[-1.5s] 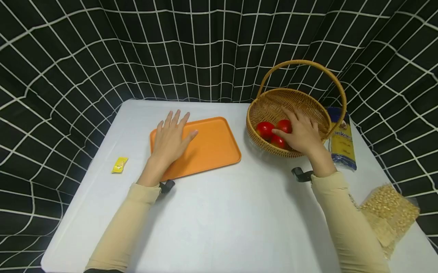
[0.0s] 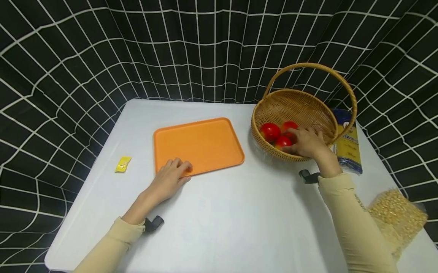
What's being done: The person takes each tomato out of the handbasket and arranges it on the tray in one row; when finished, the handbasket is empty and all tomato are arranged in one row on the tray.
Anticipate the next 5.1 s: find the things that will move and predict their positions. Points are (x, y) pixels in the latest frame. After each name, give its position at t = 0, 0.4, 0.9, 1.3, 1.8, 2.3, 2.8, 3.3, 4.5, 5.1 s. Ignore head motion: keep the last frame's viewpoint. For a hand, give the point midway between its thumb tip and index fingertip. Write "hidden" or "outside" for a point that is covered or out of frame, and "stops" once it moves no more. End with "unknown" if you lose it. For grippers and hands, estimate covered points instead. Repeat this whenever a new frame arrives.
red tomato with yellow patch: (283, 143) (283, 143) (284, 140) (278, 128) (258, 118) (224, 114) (203, 118) (185, 133) (166, 145) (161, 147)
right hand: (287, 141) (288, 142) (287, 138) (281, 127) (260, 117) (226, 113) (205, 117) (186, 131) (168, 144) (163, 145)

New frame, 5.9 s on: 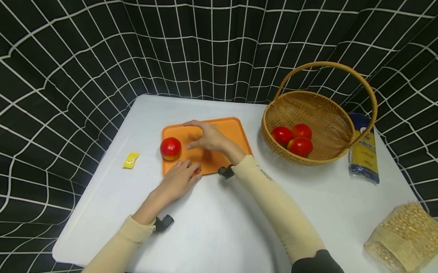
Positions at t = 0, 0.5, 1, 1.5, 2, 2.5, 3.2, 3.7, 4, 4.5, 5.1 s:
red tomato with yellow patch: (300, 147) (300, 147) (300, 147) (300, 147) (302, 146) (301, 147) (301, 140) (297, 122) (288, 115) (265, 111) (229, 117)
right hand: (188, 135) (237, 114) (284, 112) (305, 127) (304, 141) (303, 147) (302, 139) (298, 120) (290, 112) (270, 108) (232, 113)

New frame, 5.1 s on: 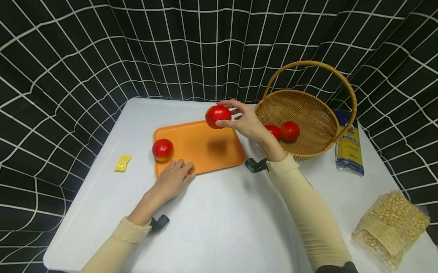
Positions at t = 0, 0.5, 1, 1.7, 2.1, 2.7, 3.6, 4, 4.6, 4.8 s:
red tomato with yellow patch: (218, 117) (199, 131) (187, 140) (184, 145) stops
right hand: (222, 113) (202, 127) (190, 135) (187, 139) (196, 129) (248, 110) (275, 131) stops

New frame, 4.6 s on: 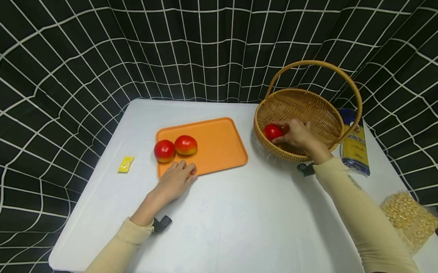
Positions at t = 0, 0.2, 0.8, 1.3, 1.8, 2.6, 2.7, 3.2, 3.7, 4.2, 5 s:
deep red tomato: (274, 132) (273, 132) (276, 122) (272, 111) (252, 106) (222, 120) (220, 123) (213, 139) (208, 141) stops
right hand: (277, 132) (276, 132) (278, 121) (272, 109) (254, 103) (223, 118) (221, 121) (213, 136) (208, 138) (207, 137) (233, 117)

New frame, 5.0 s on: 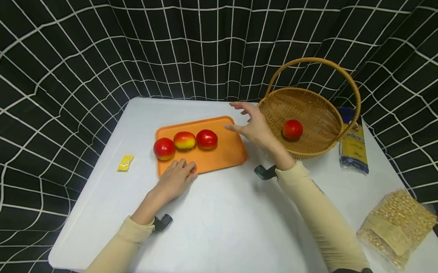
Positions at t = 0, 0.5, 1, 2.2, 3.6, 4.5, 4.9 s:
round orange-red tomato: (292, 130) (292, 130) (292, 130) (294, 129) (287, 112) (236, 115) (232, 124)
right hand: (233, 116) (267, 106) (288, 109) (298, 127) (286, 107) (238, 111) (234, 120)

